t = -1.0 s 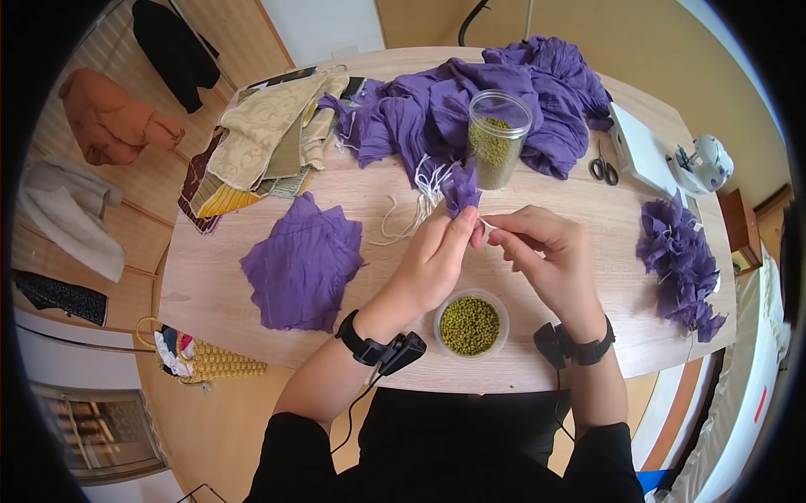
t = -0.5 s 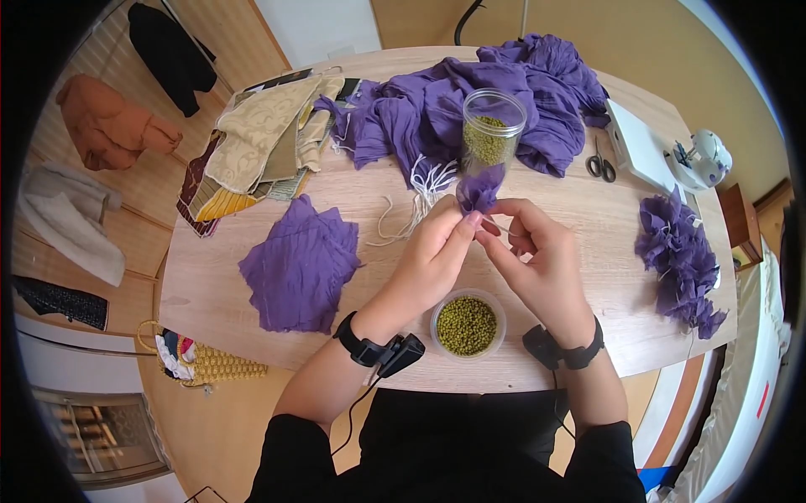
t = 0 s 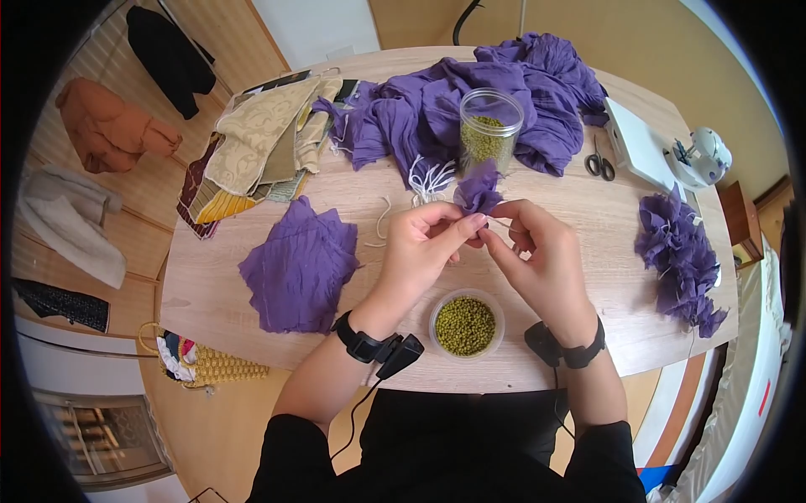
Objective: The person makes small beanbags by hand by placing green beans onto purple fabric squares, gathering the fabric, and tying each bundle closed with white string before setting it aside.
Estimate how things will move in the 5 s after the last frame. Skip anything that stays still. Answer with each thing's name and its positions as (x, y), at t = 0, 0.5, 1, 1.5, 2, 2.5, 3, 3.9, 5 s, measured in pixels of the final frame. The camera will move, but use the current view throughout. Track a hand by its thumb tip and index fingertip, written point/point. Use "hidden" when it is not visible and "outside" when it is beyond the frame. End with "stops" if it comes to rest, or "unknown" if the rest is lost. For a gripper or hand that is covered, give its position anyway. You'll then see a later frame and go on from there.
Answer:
small purple fabric bean bundle: (480, 197) (486, 198) (484, 200) (490, 194) (498, 247) (494, 260) (482, 242) (474, 247) (465, 246)
piece of white string: (496, 223) (495, 227) (490, 234) (489, 219) (493, 252) (497, 242) (481, 229) (493, 238) (482, 256)
left hand: (477, 220)/(478, 227) (474, 218)/(475, 222) (473, 223)/(473, 226) (477, 228)/(479, 220) (482, 259)/(483, 255) (487, 254)/(482, 246) (478, 228)/(474, 223) (479, 237)/(475, 233) (485, 240)/(480, 234)
right hand: (490, 236)/(496, 218) (485, 237)/(488, 227) (483, 242)/(490, 239) (497, 225)/(500, 234) (499, 254)/(494, 262) (501, 247)/(508, 261) (493, 229)/(499, 245) (494, 242)/(489, 240) (499, 230)/(490, 234)

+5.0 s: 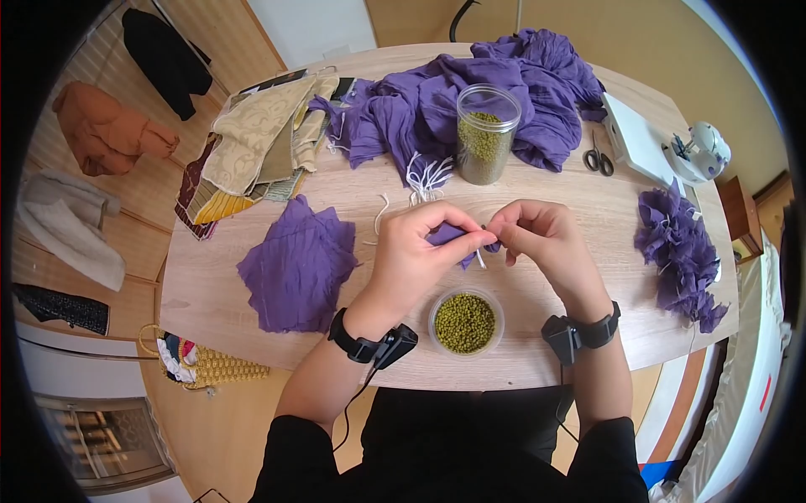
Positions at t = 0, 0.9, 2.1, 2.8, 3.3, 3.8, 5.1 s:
small purple fabric bean bundle: (463, 243) (463, 239) (473, 258) (480, 260) (482, 261) (479, 258) (472, 256)
piece of white string: (481, 253) (487, 225) (481, 230) (485, 230) (488, 230) (484, 229) (469, 233)
left hand: (484, 237)/(479, 230) (475, 225)/(476, 217) (472, 231)/(473, 221) (471, 232)/(470, 223) (480, 231)/(474, 223) (473, 231)/(472, 224) (458, 234)/(460, 238)
right hand: (498, 227)/(489, 230) (491, 232)/(487, 231) (494, 232)/(492, 228) (493, 231)/(494, 227) (497, 222)/(492, 230) (492, 223)/(488, 227) (487, 240)/(494, 237)

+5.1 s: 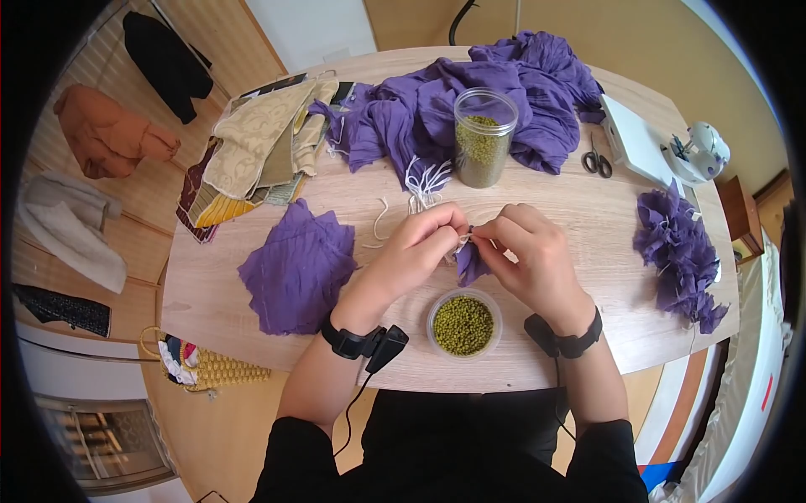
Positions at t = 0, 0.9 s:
left hand: (456, 237)/(458, 242) (458, 224)/(450, 225)

